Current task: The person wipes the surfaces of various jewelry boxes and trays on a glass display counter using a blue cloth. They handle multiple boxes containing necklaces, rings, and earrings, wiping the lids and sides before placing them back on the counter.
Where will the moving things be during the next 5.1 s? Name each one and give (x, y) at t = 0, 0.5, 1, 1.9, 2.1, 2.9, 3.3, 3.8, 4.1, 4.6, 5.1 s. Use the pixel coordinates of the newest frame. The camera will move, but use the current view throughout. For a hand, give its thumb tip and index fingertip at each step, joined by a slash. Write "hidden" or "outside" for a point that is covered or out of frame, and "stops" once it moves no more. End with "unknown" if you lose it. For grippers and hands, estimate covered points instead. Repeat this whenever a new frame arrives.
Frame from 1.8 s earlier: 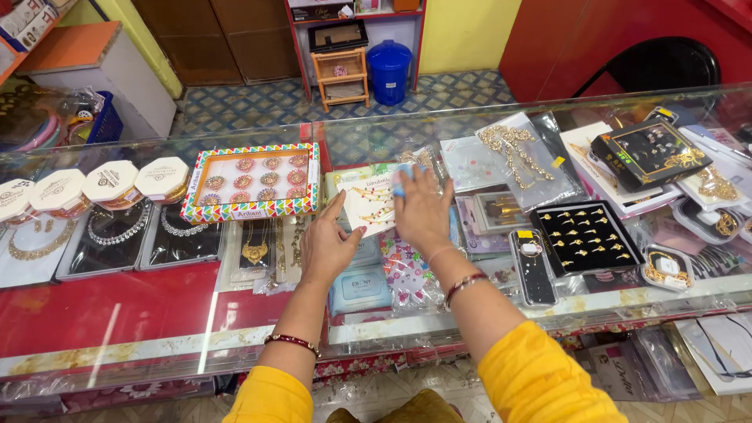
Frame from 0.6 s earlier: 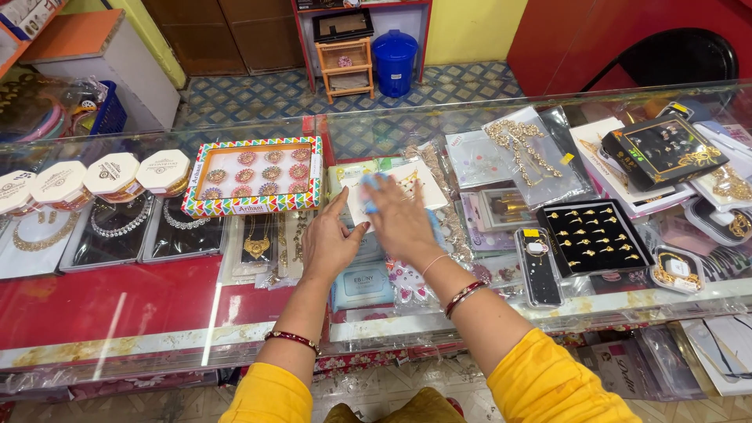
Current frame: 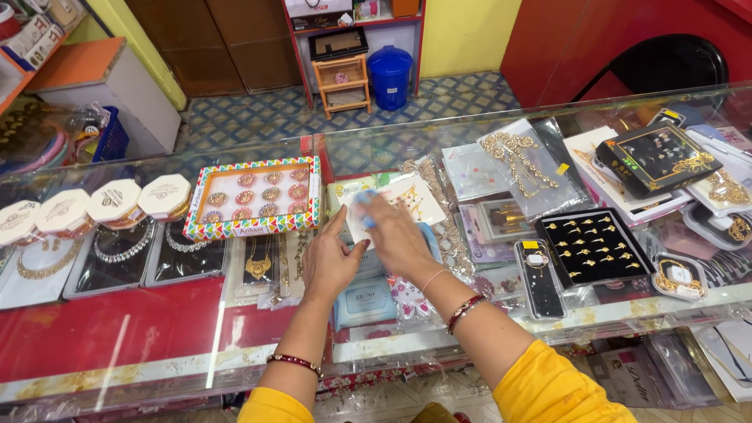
blue cloth: (368, 208) (366, 199) (364, 223) (419, 223) (475, 191) (411, 185) (386, 178) (378, 202) (407, 197) (449, 183) (390, 194)
flat white pack with beaded gold jewelry: (395, 208) (395, 207) (397, 212) (392, 204) (399, 214) (394, 213) (393, 214) (402, 209) (395, 214) (358, 177) (276, 186)
left hand: (367, 247)/(341, 206) (366, 250)/(342, 208) (363, 253)/(343, 205) (360, 235)/(352, 220) (358, 236)/(362, 228) (363, 243)/(369, 234) (365, 241)/(371, 233) (366, 243)/(368, 235) (367, 242)/(370, 233) (328, 216)/(327, 218) (223, 192)/(218, 189)
right hand: (373, 231)/(360, 205) (364, 225)/(358, 196) (380, 249)/(354, 232) (437, 226)/(425, 226) (490, 190)/(485, 180) (398, 219)/(393, 194) (385, 203)/(379, 181) (380, 233)/(369, 208) (412, 225)/(402, 201) (451, 213)/(450, 184) (402, 229)/(382, 200)

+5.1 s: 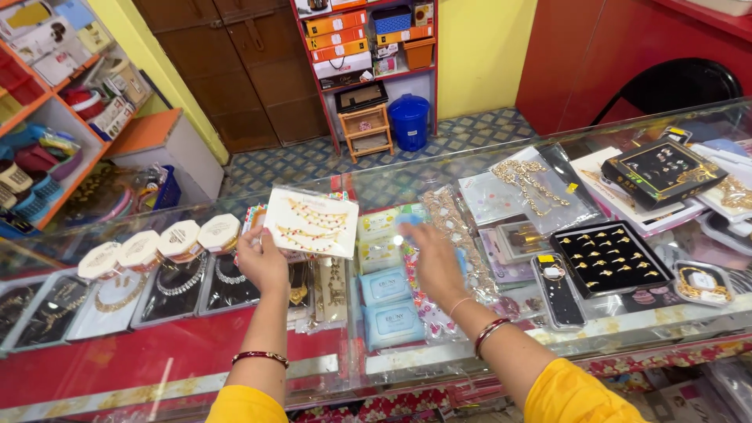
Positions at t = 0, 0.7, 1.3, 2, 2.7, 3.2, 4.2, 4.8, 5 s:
blue cloth: (411, 223) (363, 250) (375, 231) (520, 233) (573, 220) (539, 232) (448, 242) (479, 230) (516, 228)
flat white pack with beaded gold jewelry: (311, 223) (292, 233) (282, 233) stops
narrow clear jewelry case with black lining: (558, 291) (558, 291) (558, 291) (558, 291) (561, 312) (537, 302) (451, 249) stops
left hand: (266, 230)/(262, 228) (248, 243)/(245, 240) (322, 245)/(307, 231) (488, 270)/(502, 230) (526, 303)/(548, 268) (518, 315)/(511, 278) (440, 273)/(424, 251) (445, 271)/(427, 251) (440, 266)/(427, 239)
right hand: (425, 255)/(405, 229) (376, 270)/(332, 250) (384, 257)/(362, 238) (535, 230)/(523, 212) (585, 214)/(582, 194) (550, 223)/(540, 205) (452, 271)/(434, 241) (472, 261)/(463, 231) (490, 253)/(489, 218)

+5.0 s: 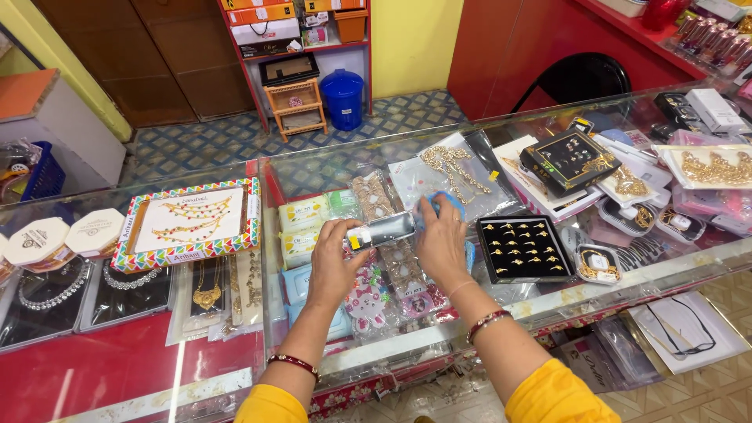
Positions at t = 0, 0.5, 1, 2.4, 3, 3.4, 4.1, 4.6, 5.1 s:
blue cloth: (448, 209) (421, 201) (421, 201) (421, 201) (423, 209) (397, 218) (421, 213) (395, 201) (371, 202)
narrow clear jewelry case with black lining: (381, 231) (377, 233) (377, 236) (378, 233) (373, 228) (369, 229) (378, 218) (370, 231) (360, 230)
left hand: (372, 251)/(358, 223) (369, 250)/(354, 218) (372, 251)/(353, 221) (374, 252)/(342, 213) (367, 245)/(341, 208) (365, 247)/(342, 207) (374, 237)/(358, 198) (367, 249)/(342, 210) (364, 242)/(332, 202)
right hand: (423, 235)/(422, 200) (387, 250)/(392, 216) (388, 248)/(389, 221) (386, 198)/(405, 207) (422, 211)/(423, 193) (407, 232)/(391, 220) (429, 224)/(427, 204) (399, 226)/(391, 210) (382, 234)/(361, 210)

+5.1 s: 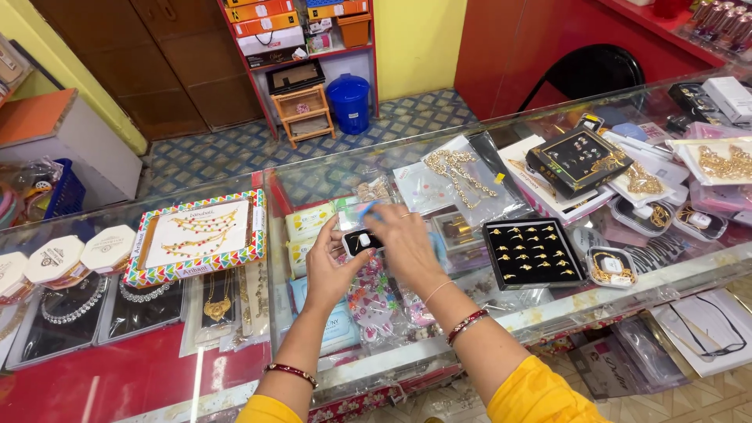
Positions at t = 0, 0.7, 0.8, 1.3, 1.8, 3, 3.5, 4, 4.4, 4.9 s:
blue cloth: (376, 213) (379, 212) (356, 220) (371, 215) (377, 216) (423, 212) (417, 216) (414, 217) (419, 225) (419, 217)
left hand: (371, 252)/(338, 213) (373, 256)/(341, 219) (373, 257)/(351, 226) (373, 256)/(342, 219) (375, 256)/(343, 218) (377, 255)/(369, 236) (369, 240)/(361, 222) (366, 239)/(360, 226) (376, 251)/(366, 229) (377, 252)/(372, 234)
right hand: (389, 244)/(367, 220) (382, 241)/(370, 216) (371, 251)/(352, 229) (386, 242)/(366, 225) (391, 240)/(374, 223) (432, 233)/(406, 218) (421, 243)/(405, 240) (426, 248)/(394, 230) (424, 244)/(409, 217) (425, 244)/(401, 224)

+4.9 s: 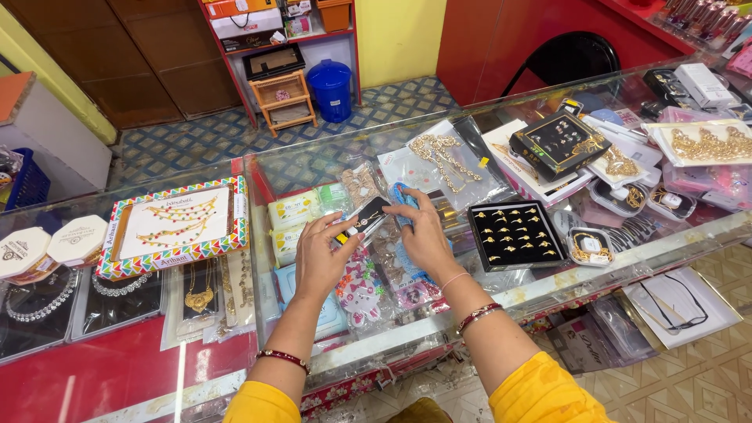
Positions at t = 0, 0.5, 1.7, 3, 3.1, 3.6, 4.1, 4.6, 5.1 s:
blue cloth: (403, 202) (404, 208) (363, 199) (378, 210) (379, 213) (392, 239) (385, 213) (388, 208) (387, 196)
narrow clear jewelry case with black lining: (362, 221) (366, 214) (352, 225) (347, 212) (348, 211) (351, 215) (350, 213) (346, 215) (353, 214)
left hand: (361, 237)/(356, 219) (358, 232)/(350, 211) (356, 240)/(324, 203) (344, 225)/(312, 191) (342, 222)/(307, 190) (344, 226)/(317, 195) (344, 224)/(325, 199) (328, 218)/(321, 212) (349, 240)/(319, 206)
right hand: (409, 229)/(385, 209) (409, 226)/(398, 195) (369, 223)/(367, 190) (368, 218)/(361, 193) (363, 222)/(361, 197) (364, 214)/(361, 201) (366, 227)/(361, 200) (370, 221)/(371, 204) (380, 205)/(391, 171)

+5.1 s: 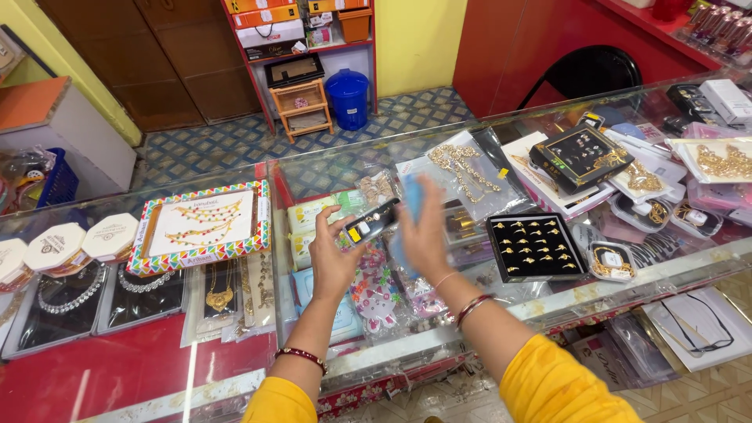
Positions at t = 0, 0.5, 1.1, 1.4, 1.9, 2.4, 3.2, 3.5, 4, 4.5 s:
blue cloth: (410, 206) (394, 204) (409, 203) (421, 239) (421, 239) (421, 239) (419, 222) (403, 212) (383, 195) (382, 196)
left hand: (366, 247)/(339, 213) (371, 247)/(338, 218) (362, 244)/(344, 218) (356, 230)/(338, 213) (352, 227)/(338, 211) (356, 232)/(334, 213) (366, 239)/(350, 199) (373, 246)/(351, 202) (371, 245)/(349, 197) (368, 245)/(345, 197)
right hand: (399, 214)/(411, 181) (386, 211)/(385, 183) (405, 206)/(405, 183) (384, 229)/(380, 202) (384, 221)/(385, 217) (390, 205)/(395, 207) (433, 213)/(421, 203) (401, 217)/(398, 199) (381, 221)/(373, 200) (379, 226)/(368, 202)

